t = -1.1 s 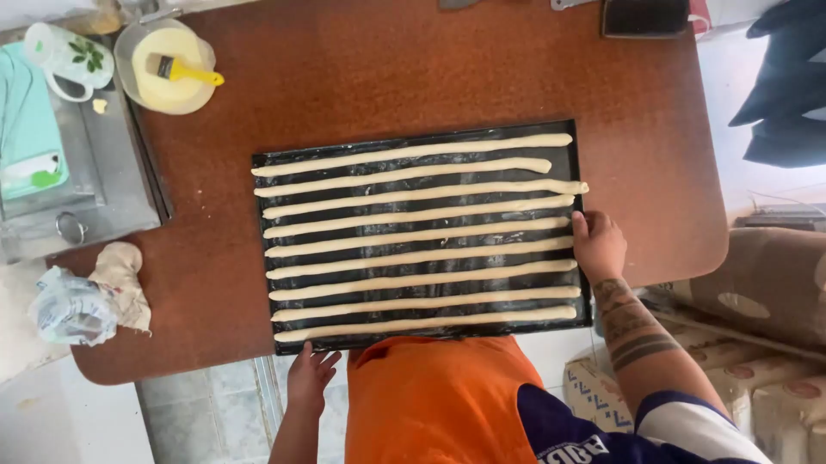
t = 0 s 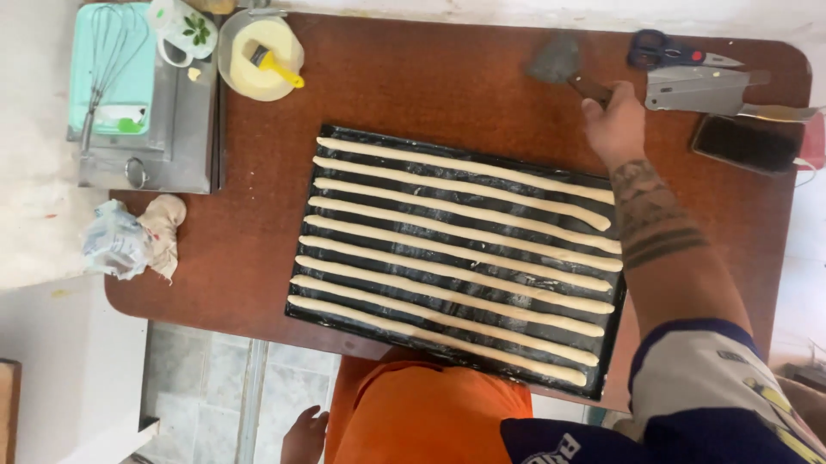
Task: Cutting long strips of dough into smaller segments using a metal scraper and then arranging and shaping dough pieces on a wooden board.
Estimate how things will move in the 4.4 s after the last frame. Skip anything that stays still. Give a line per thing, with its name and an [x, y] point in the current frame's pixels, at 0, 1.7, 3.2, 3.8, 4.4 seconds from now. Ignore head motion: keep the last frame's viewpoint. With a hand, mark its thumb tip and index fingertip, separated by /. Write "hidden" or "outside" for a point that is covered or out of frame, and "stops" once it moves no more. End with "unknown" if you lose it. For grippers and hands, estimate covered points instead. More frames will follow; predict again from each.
metal scraper with wooden handle: [570, 72] hidden [360, 292] [375, 304] [355, 340]
clear plastic ruler: [720, 80] [725, 73] [310, 331] [326, 319] [333, 320]
left hand: [325, 414]/[319, 408] [349, 337]/[355, 340] [283, 319]/[295, 311] [300, 313]/[308, 312] [300, 305]/[304, 310]
right hand: [590, 102]/[605, 92] [757, 96]/[755, 100] [359, 352]/[378, 354] [376, 356]/[389, 345] [401, 391]/[414, 368]

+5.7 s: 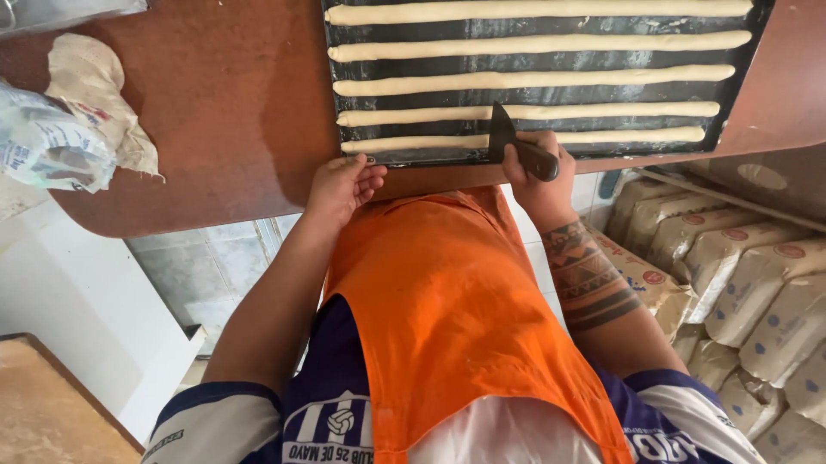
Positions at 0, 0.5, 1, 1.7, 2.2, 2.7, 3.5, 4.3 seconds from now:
metal scraper with wooden handle: [514, 143] [510, 139] [509, 136] [503, 134] [504, 131] [516, 91] [508, 74] outside
clear plastic ruler: [429, 157] [425, 157] [385, 147] [331, 139] stops
left hand: [363, 152]/[369, 159] [363, 152]/[368, 160] [327, 148]/[330, 158] [276, 131]/[282, 144] [276, 131]/[283, 144] [275, 133]/[286, 146] stops
right hand: [512, 147]/[523, 137] [504, 144]/[518, 135] [501, 140]/[512, 125] [499, 135]/[508, 123] [501, 137]/[508, 123] [512, 89]/[519, 75] [503, 71]/[513, 60] outside

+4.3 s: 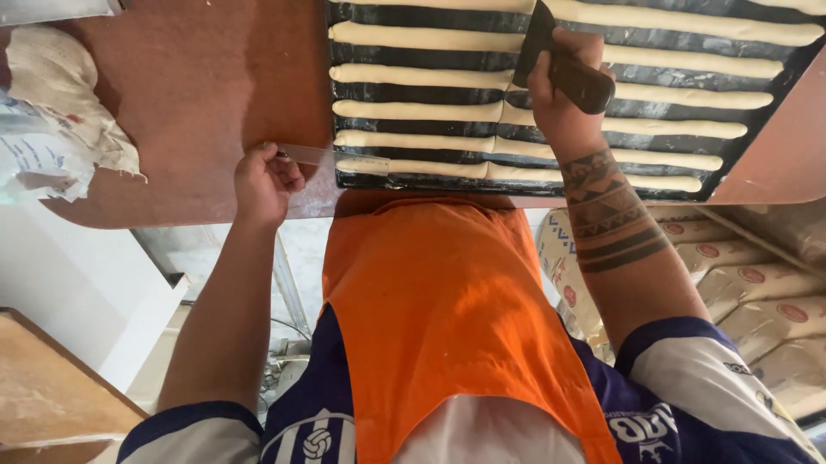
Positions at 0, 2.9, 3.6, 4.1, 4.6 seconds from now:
metal scraper with wooden handle: [551, 58] hidden [594, 239] [565, 257] [559, 252]
clear plastic ruler: [330, 159] [337, 155] [412, 161] [412, 178] [422, 176]
left hand: [273, 148]/[284, 161] [273, 143]/[286, 157] [353, 171]/[360, 173] [365, 174]/[369, 178] [361, 172]/[368, 177]
right hand: [543, 55]/[556, 41] outside [590, 231]/[601, 215] [562, 251]/[571, 237] [553, 247]/[562, 231]

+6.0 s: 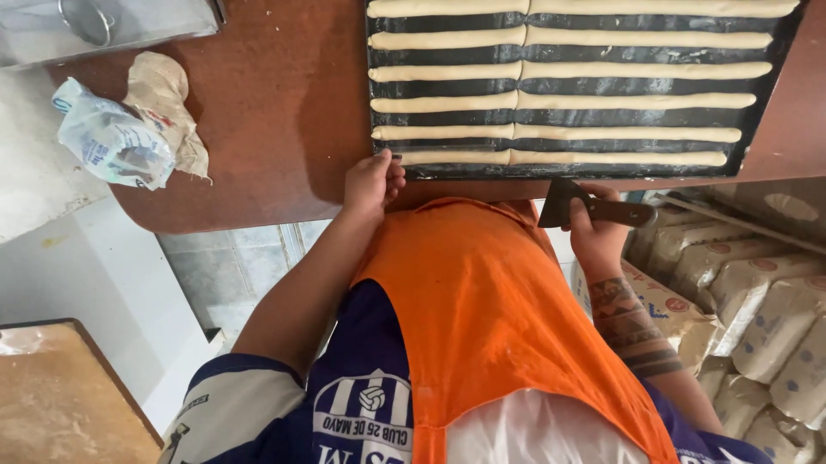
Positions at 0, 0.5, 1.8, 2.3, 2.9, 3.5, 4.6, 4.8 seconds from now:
metal scraper with wooden handle: [585, 208] [583, 205] [601, 214] [608, 199] [607, 198] [585, 212] [624, 243] [660, 238]
clear plastic ruler: [449, 157] [447, 147] outside outside [453, 62] [449, 171] [510, 191] [548, 188]
left hand: [387, 149]/[399, 160] [384, 140]/[396, 151] outside outside outside [388, 168]/[398, 174] [461, 176]/[464, 186] [500, 177]/[503, 188]
right hand: [577, 200]/[584, 187] [575, 197]/[583, 185] [596, 206]/[602, 197] [600, 190]/[605, 183] [601, 190]/[608, 183] [583, 204]/[591, 191] [617, 236]/[622, 223] [651, 232]/[657, 219]

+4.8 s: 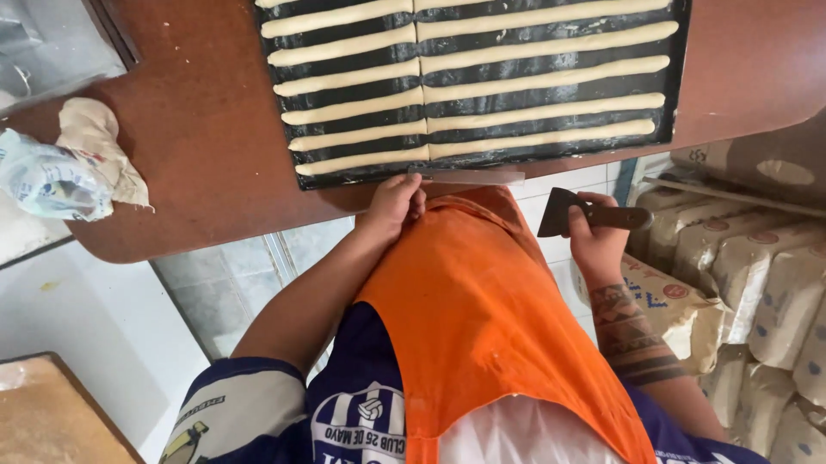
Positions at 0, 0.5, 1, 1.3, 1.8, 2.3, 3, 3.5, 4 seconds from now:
metal scraper with wooden handle: [585, 214] [641, 203] [630, 182] [620, 152] [597, 128] [593, 123] [587, 124] [583, 120] [610, 95]
clear plastic ruler: [470, 178] [491, 158] [487, 158] [488, 155] [490, 155] [490, 154] [491, 154] [489, 153] [450, 162]
left hand: [420, 172]/[426, 184] [439, 159]/[448, 166] [434, 158]/[444, 165] [436, 154]/[447, 162] [434, 155]/[446, 163] [433, 154]/[446, 162] [436, 154]/[448, 162] [427, 158]/[442, 163] [398, 171]/[413, 175]
right hand: [575, 209]/[579, 195] [635, 197]/[639, 185] [627, 174]/[632, 157] [612, 149]/[617, 130] [589, 128]/[596, 106] [587, 124]/[593, 104] [582, 126]/[587, 107] [580, 121]/[583, 106] [605, 92]/[609, 74]

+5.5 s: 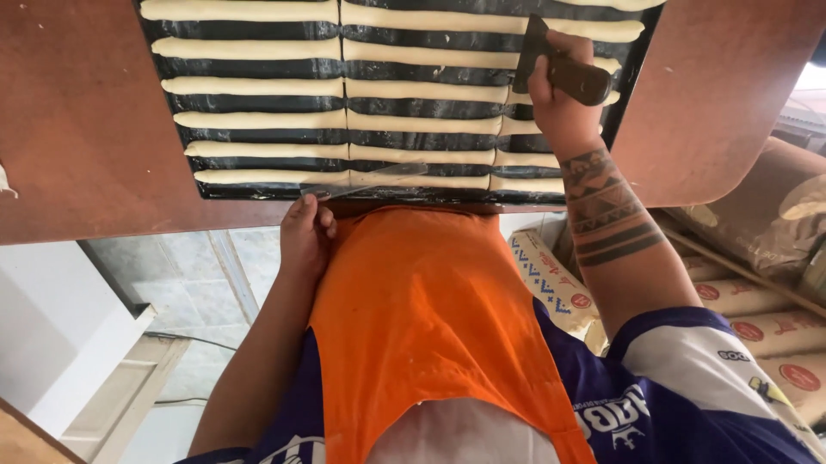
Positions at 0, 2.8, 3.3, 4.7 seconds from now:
metal scraper with wooden handle: [549, 64] outside [714, 81] [703, 53]
right hand: [541, 60]/[551, 40] outside [749, 67]/[721, 82] [600, 22]/[613, 8]

